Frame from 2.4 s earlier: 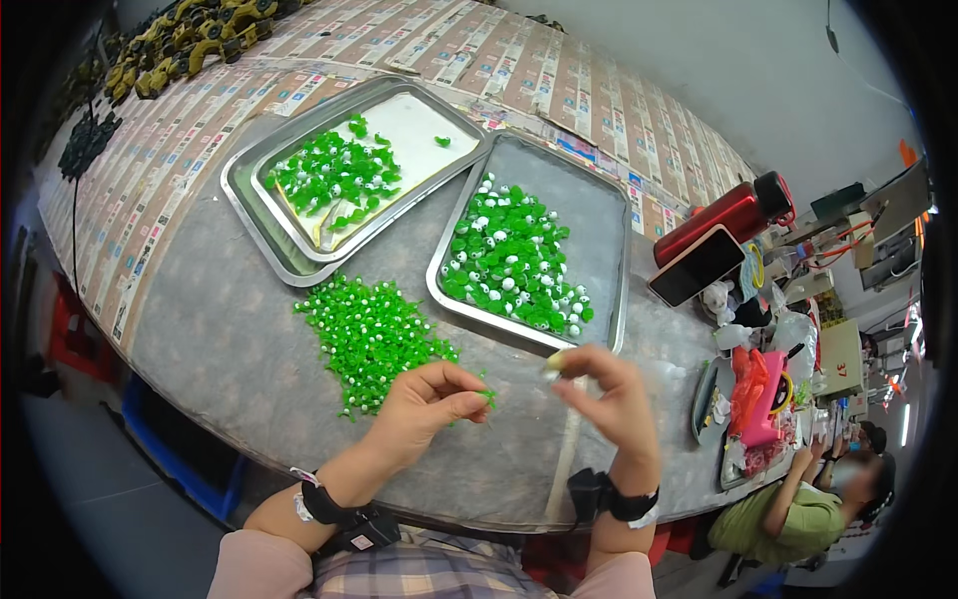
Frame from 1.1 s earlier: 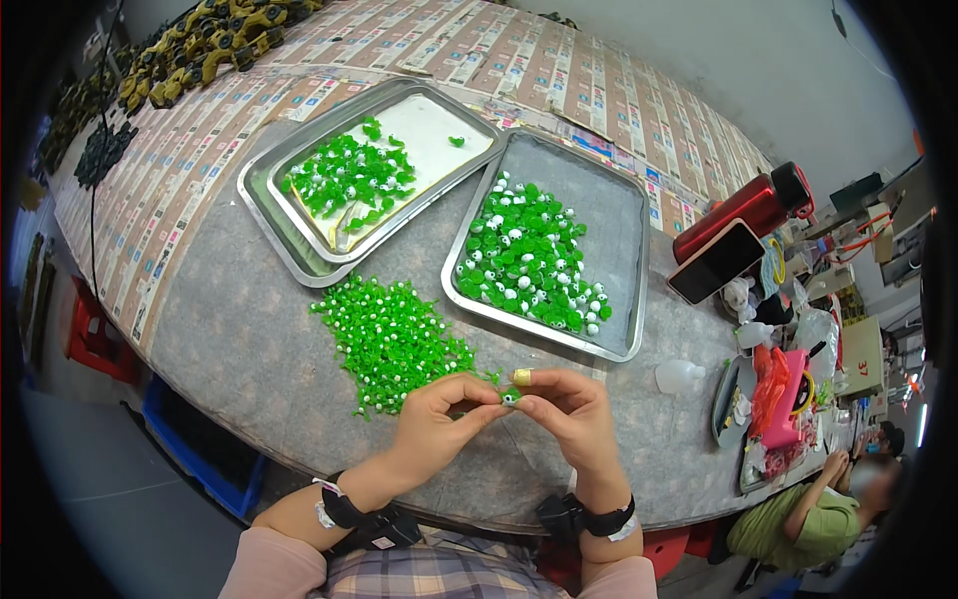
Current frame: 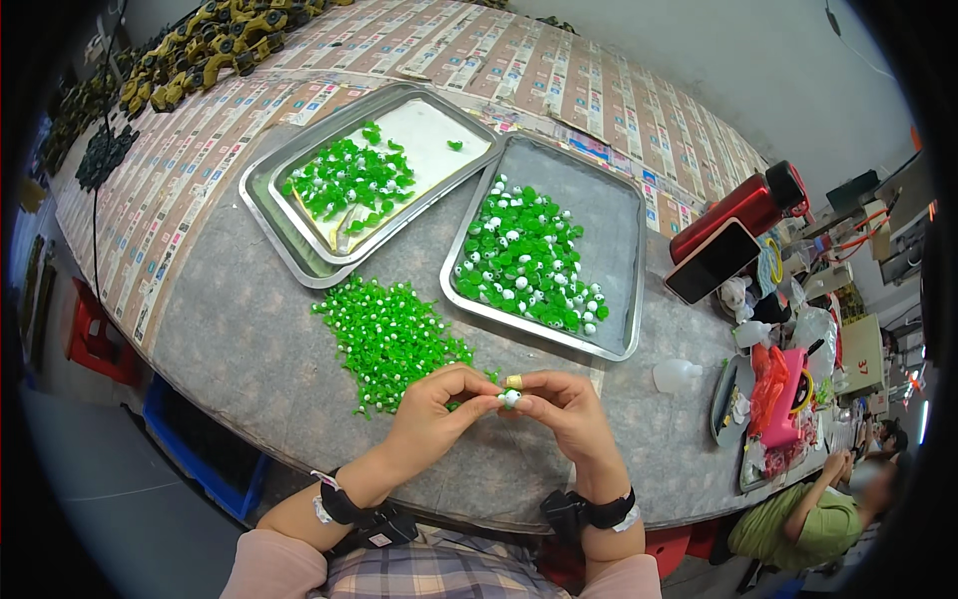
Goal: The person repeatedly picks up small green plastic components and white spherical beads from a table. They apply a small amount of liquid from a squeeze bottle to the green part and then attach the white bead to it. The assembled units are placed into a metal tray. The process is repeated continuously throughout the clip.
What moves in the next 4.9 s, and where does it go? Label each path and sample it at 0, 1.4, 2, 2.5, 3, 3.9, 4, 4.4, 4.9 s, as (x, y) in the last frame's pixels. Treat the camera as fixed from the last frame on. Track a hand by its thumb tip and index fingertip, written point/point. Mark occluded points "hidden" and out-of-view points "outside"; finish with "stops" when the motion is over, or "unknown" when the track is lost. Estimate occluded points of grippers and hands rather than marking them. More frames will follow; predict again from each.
translucent squeeze bottle: (675, 374) (675, 374) (675, 374) (675, 374) (675, 396) (602, 413) (615, 414) (621, 416) (602, 409)
left hand: (496, 403)/(495, 395) (441, 325)/(440, 294) (489, 384)/(504, 375) (494, 391)/(505, 378) (490, 392)/(493, 387) (492, 395)/(497, 393) (490, 394)/(496, 395) (493, 396)/(498, 392) (490, 401)/(491, 392)
right hand: (522, 401)/(510, 382) (498, 375)/(508, 365) (512, 400)/(523, 389) (666, 383)/(695, 362) (674, 427)/(691, 377) (576, 437)/(623, 390) (600, 440)/(636, 392) (621, 441)/(638, 402) (603, 430)/(625, 394)

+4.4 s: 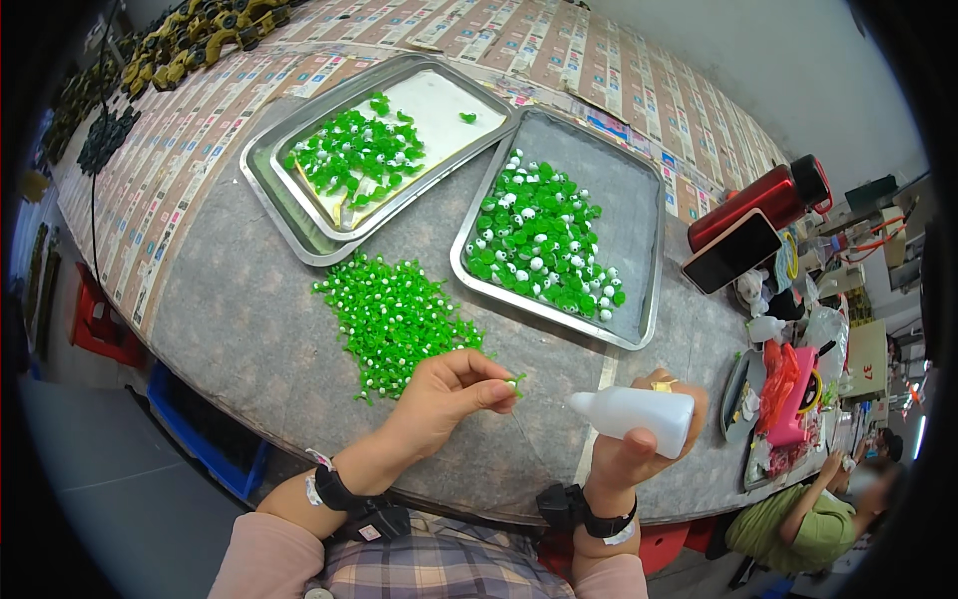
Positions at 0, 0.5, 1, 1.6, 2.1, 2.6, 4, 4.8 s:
translucent squeeze bottle: (641, 416) (622, 408) (704, 350) (699, 359) stops
white bead with green cap: hidden hidden hidden hidden (624, 294) (521, 383) stops
right hand: (640, 444)/(655, 399) (621, 431)/(643, 389) (699, 355)/(714, 336) (736, 354)/(764, 346) (620, 301)/(630, 292) (527, 393)/(527, 369) (530, 389)/(535, 366) (529, 388)/(523, 364)

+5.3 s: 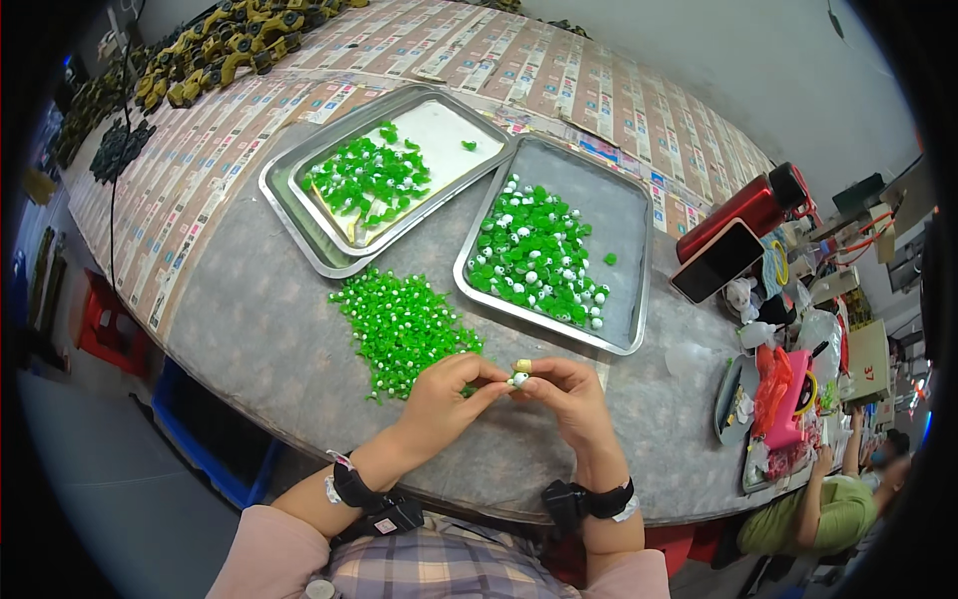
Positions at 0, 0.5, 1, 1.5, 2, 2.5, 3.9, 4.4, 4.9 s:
translucent squeeze bottle: (689, 361) (689, 361) (689, 361) (689, 361) (689, 361) (689, 361) (650, 387) (609, 403) (616, 400)
small green plastic component: hidden hidden hidden hidden hidden (547, 384) (510, 378) stops
left hand: (505, 388)/(501, 380) (409, 343)/(407, 337) (489, 414)/(490, 403) (516, 406)/(520, 391) (515, 404)/(520, 394) (518, 405)/(533, 388) (496, 378)/(504, 372) unknown
right hand: (528, 380)/(519, 365) (476, 388)/(475, 349) (513, 399)/(509, 374) (561, 382)/(563, 367) (558, 387)/(568, 385) (562, 391)/(566, 385) (648, 408)/(671, 363) (584, 426)/(631, 381) (600, 415)/(637, 374)

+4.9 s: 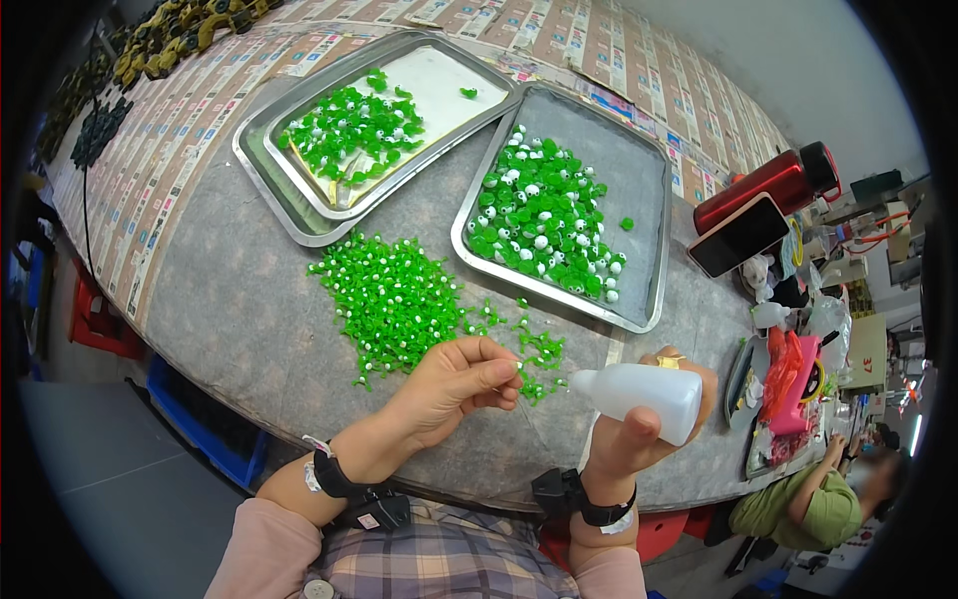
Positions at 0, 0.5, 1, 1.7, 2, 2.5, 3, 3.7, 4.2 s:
translucent squeeze bottle: (644, 398) (644, 402) (660, 399) (697, 354) stops
white bead with green cap: (626, 223) (626, 223) (626, 223) (626, 223) (629, 224) (539, 368) (543, 363) (535, 367) hidden
left hand: (507, 363)/(509, 364) (509, 372)/(509, 363) (508, 373)/(507, 362) (501, 367)/(501, 356) (501, 353)/(501, 345) (503, 363)/(508, 354) (502, 359)/(507, 352) (517, 379)/(515, 363) (417, 234)/(419, 219)
right hand: (630, 423)/(668, 368) (644, 435)/(671, 373) (668, 424)/(688, 368) (732, 322)/(757, 303) (637, 231)/(636, 214) (549, 373)/(545, 349) (550, 373)/(553, 345) (544, 372)/(537, 346) (595, 347)/(595, 340)

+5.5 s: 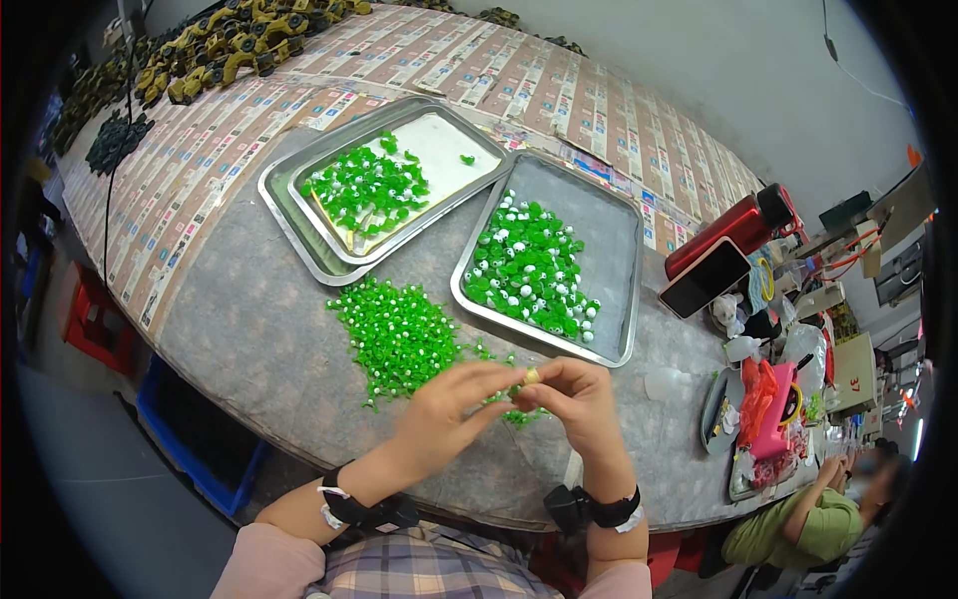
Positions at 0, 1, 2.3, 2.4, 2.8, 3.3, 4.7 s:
translucent squeeze bottle: (668, 385) (689, 378) (603, 404) (602, 404) (608, 409) (617, 408) (664, 386)
left hand: (505, 405)/(516, 372) (494, 395)/(499, 388) stops
right hand: (528, 388)/(526, 380) (680, 380)/(684, 369) (581, 427)/(625, 391) (579, 428)/(624, 388) (599, 435)/(626, 394) (615, 431)/(647, 389) (538, 384)/(546, 379)

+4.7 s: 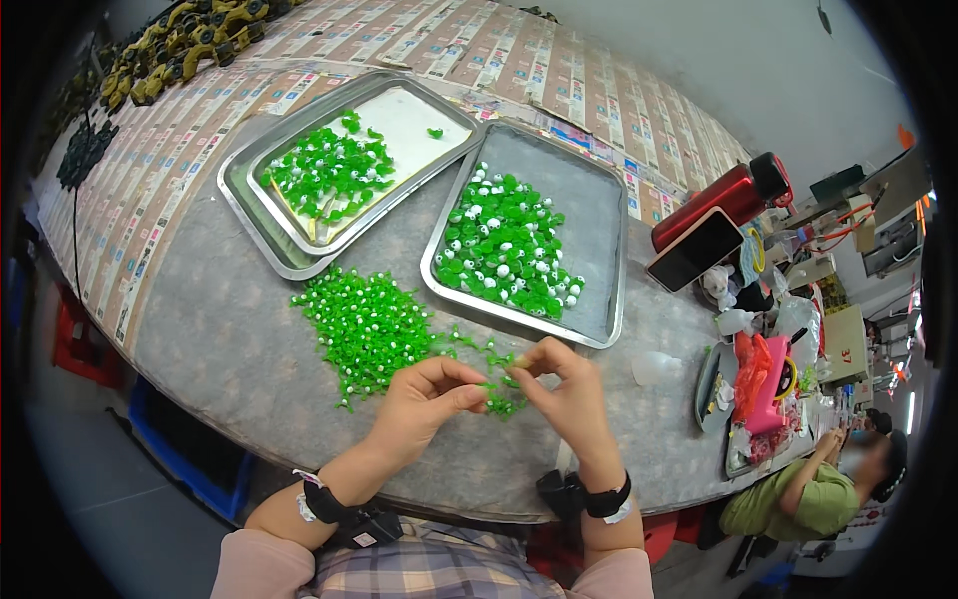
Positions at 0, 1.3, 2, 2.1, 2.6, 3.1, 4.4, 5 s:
small green plastic component: (488, 388) (405, 352) (495, 368) (493, 368) (489, 371) (491, 380) hidden hidden
white bead with green cap: (512, 367) (454, 341) (509, 373) (506, 378) (507, 377) (501, 378) hidden hidden
small green plastic component: hidden hidden hidden hidden hidden hidden (526, 382) (488, 393)
left hand: (476, 388)/(476, 381) (388, 351)/(390, 344) (482, 369)/(484, 364) (476, 368)/(480, 363) (474, 369)/(478, 363) (484, 383)/(486, 375) (474, 380)/(482, 350) (477, 393)/(486, 383)
right hand: (521, 373)/(529, 367) (454, 354)/(461, 335) (515, 381)/(513, 360) (513, 385)/(510, 366) (514, 385)/(517, 365) (510, 387)/(512, 369) (536, 387)/(542, 382) (692, 369)/(709, 361)

